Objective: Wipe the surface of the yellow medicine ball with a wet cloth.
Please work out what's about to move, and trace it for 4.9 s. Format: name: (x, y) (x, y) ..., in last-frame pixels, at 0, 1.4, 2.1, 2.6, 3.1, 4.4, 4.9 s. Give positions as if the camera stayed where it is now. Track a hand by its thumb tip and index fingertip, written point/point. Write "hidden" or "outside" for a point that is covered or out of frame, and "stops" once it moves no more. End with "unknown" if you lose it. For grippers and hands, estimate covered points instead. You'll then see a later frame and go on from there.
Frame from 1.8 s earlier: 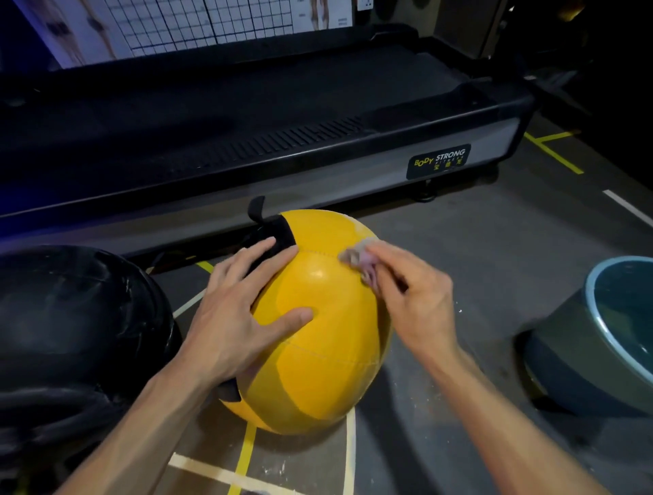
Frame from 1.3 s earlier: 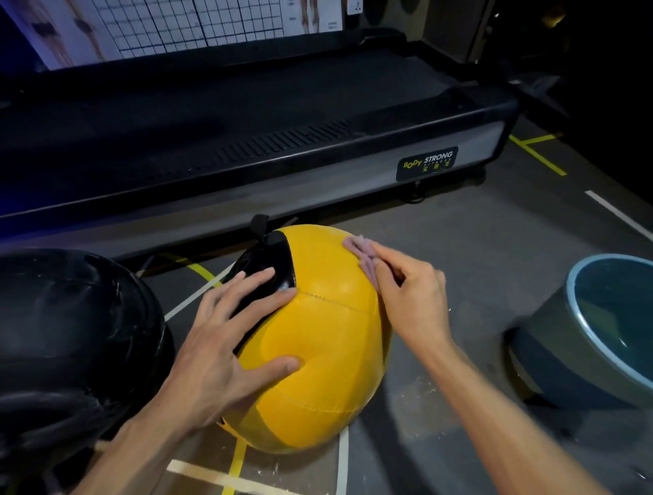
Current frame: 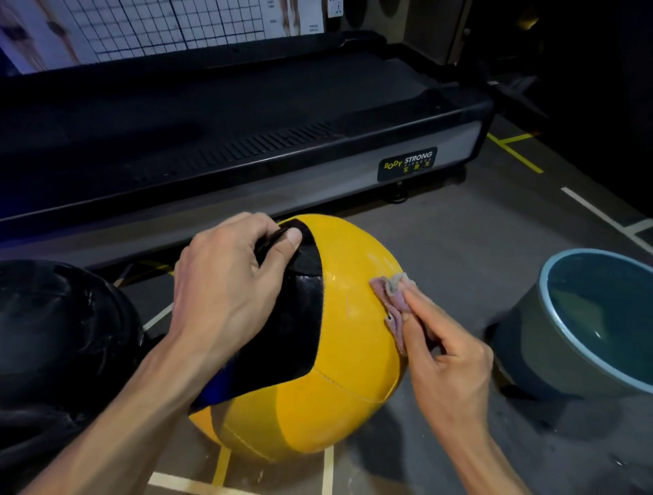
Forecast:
yellow and black medicine ball: (296, 338) (326, 305) (321, 315) (309, 336) (303, 333) (269, 307) (271, 301)
purple-grey cloth: (393, 304) (443, 276) (357, 303) (371, 307) (394, 270) (347, 260) (357, 267)
left hand: (295, 227)/(277, 255) (321, 205)/(321, 219) (282, 278)/(285, 245) (255, 314)/(261, 275) (288, 318)/(281, 269) (257, 279)/(252, 241) (264, 263)/(258, 229)
right hand: (405, 319)/(409, 285) (454, 284)/(458, 258) (364, 319)/(357, 287) (377, 329)/(381, 292) (397, 272)/(384, 254) (354, 262)/(348, 242) (363, 270)/(354, 251)

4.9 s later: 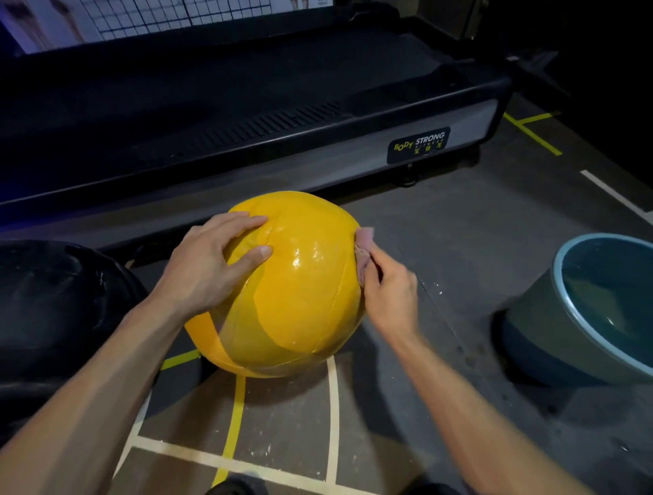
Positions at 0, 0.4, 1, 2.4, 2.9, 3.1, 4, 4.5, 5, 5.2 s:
yellow and black medicine ball: (276, 284) (294, 266) (302, 247) (325, 236) (333, 262) (326, 319) (322, 325) (307, 312) (271, 285) (265, 279)
purple-grey cloth: (363, 251) (354, 266) (354, 253) (399, 256) (445, 280) (448, 285) (324, 275) (414, 307) (386, 269) (360, 245)
left hand: (269, 246)/(263, 212) (301, 206)/(289, 179) (304, 224)/(291, 180) (267, 204)/(248, 191) (325, 202)/(307, 218) (344, 206)/(322, 223) (301, 250)/(329, 237) (297, 247)/(298, 214) (275, 249)/(262, 199) (269, 234)/(253, 191)
right hand: (369, 254)/(360, 235) (361, 279)/(360, 247) (364, 266)/(361, 236) (401, 259)/(405, 244) (441, 275)/(440, 266) (444, 288)/(449, 273) (345, 285)/(329, 271) (418, 312)/(412, 300) (393, 277)/(391, 264) (358, 256)/(354, 245)

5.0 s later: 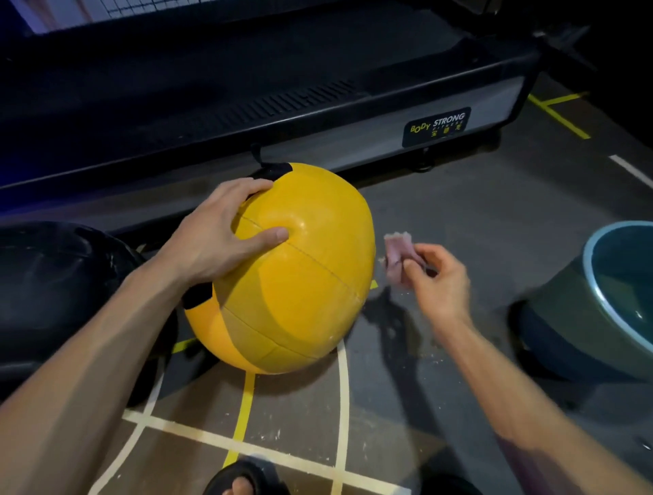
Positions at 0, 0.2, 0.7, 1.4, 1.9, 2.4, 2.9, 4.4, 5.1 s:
yellow and black medicine ball: (281, 268) (275, 263) (270, 263) (265, 255) (283, 230) (308, 219) (347, 210) (363, 258) (371, 250)
purple-grey cloth: (400, 255) (373, 229) (351, 240) (326, 283) (344, 259) (353, 251) (417, 240) (452, 266) (381, 282)
left hand: (285, 231)/(272, 179) (280, 216)/(263, 171) (267, 213)/(254, 170) (274, 257)/(268, 190) (220, 252)/(190, 215) (265, 208)/(245, 174) (307, 185)/(297, 146) (338, 236)/(330, 189) (361, 217)/(344, 183)
right hand: (407, 264)/(406, 250) (370, 241)/(367, 229) (352, 258)/(345, 239) (327, 295)/(319, 289) (343, 276)/(338, 261) (350, 264)/(341, 253) (411, 255)/(410, 236) (443, 280)/(442, 254) (388, 321)/(372, 289)

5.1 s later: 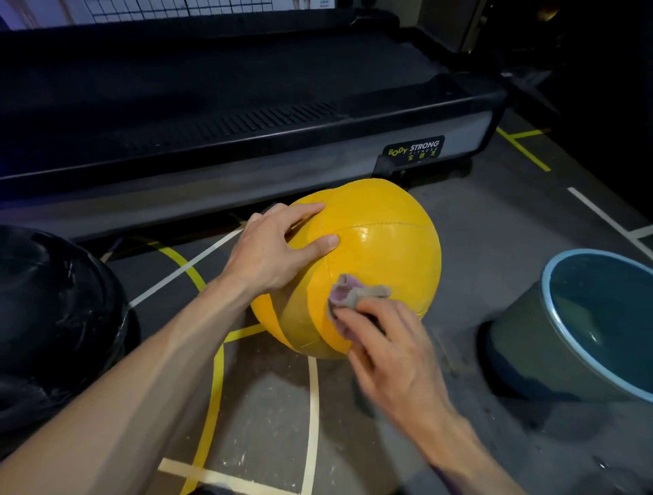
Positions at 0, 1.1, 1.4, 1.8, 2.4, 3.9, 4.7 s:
yellow and black medicine ball: (345, 267) (356, 263) (351, 259) (349, 262) (330, 253) (279, 249) (282, 243)
purple-grey cloth: (353, 300) (344, 261) (300, 292) (288, 332) (363, 278) (325, 278) (343, 284)
left hand: (336, 235)/(321, 200) (346, 223)/(344, 201) (338, 223)/(337, 199) (323, 218)/(330, 200) (279, 216)/(289, 197) (253, 232)/(248, 190) (274, 217)/(266, 179)
right hand: (358, 340)/(344, 307) (348, 296)/(336, 260) (311, 320)/(294, 292) (290, 365)/(274, 348) (373, 323)/(353, 289) (335, 308)/(329, 268) (339, 302)/(326, 297)

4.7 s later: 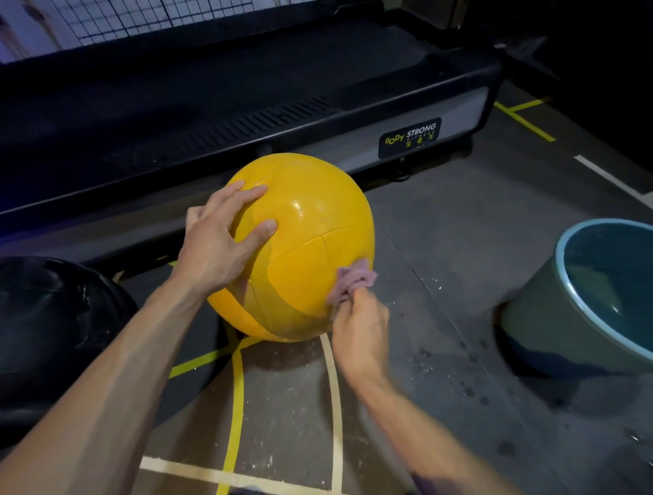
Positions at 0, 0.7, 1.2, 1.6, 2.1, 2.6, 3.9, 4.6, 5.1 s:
yellow and black medicine ball: (287, 247) (260, 261) (248, 258) (242, 258) (243, 259) (247, 263) (284, 246) (282, 250) (246, 268)
purple-grey cloth: (352, 281) (329, 303) (304, 289) (345, 280) (328, 307) (299, 340) (308, 336) (301, 340) (353, 318)
left hand: (276, 222)/(264, 184) (237, 260)/(212, 200) (246, 252)/(225, 192) (249, 255)/(225, 196) (259, 253)/(231, 193) (280, 262)/(251, 201) (286, 229)/(264, 183) (282, 240)/(259, 193) (191, 288)/(174, 241)
right hand: (351, 300)/(337, 296) (339, 311)/(323, 297) (318, 308)/(301, 300) (339, 293)/(328, 293) (324, 317)/(310, 314) (306, 339)/(300, 330) (315, 337)/(310, 323) (310, 335)/(290, 331) (355, 328)/(345, 319)

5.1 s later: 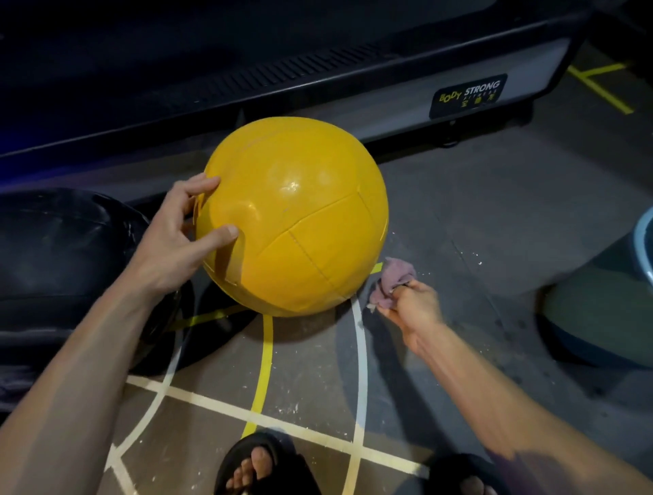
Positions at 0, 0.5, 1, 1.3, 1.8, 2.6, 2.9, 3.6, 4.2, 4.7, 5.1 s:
yellow and black medicine ball: (292, 215) (279, 227) (294, 263) (343, 216) (336, 243) (317, 256) (306, 266) (297, 279) (299, 293) (297, 295) (317, 300)
purple-grey cloth: (391, 282) (366, 286) (391, 309) (440, 279) (422, 261) (382, 216) (365, 238) (375, 207) (336, 205) (401, 219) (356, 199)
left hand: (238, 229)/(220, 180) (267, 200)/(235, 160) (269, 200)/(230, 157) (291, 225)/(253, 134) (271, 187)/(261, 151) (296, 266)/(276, 186) (276, 252)/(263, 180) (317, 272)/(302, 195) (349, 308)/(333, 237) (331, 313)/(322, 236) (371, 325)/(375, 246)
right hand: (391, 293)/(383, 282) (376, 293)/(366, 299) (391, 292)/(376, 285) (442, 260)/(428, 250) (430, 273)/(412, 275) (379, 239)/(374, 198) (358, 268)/(355, 224) (386, 203)/(357, 194) (352, 209)/(323, 181) (410, 215)/(382, 208) (369, 190)/(337, 177)

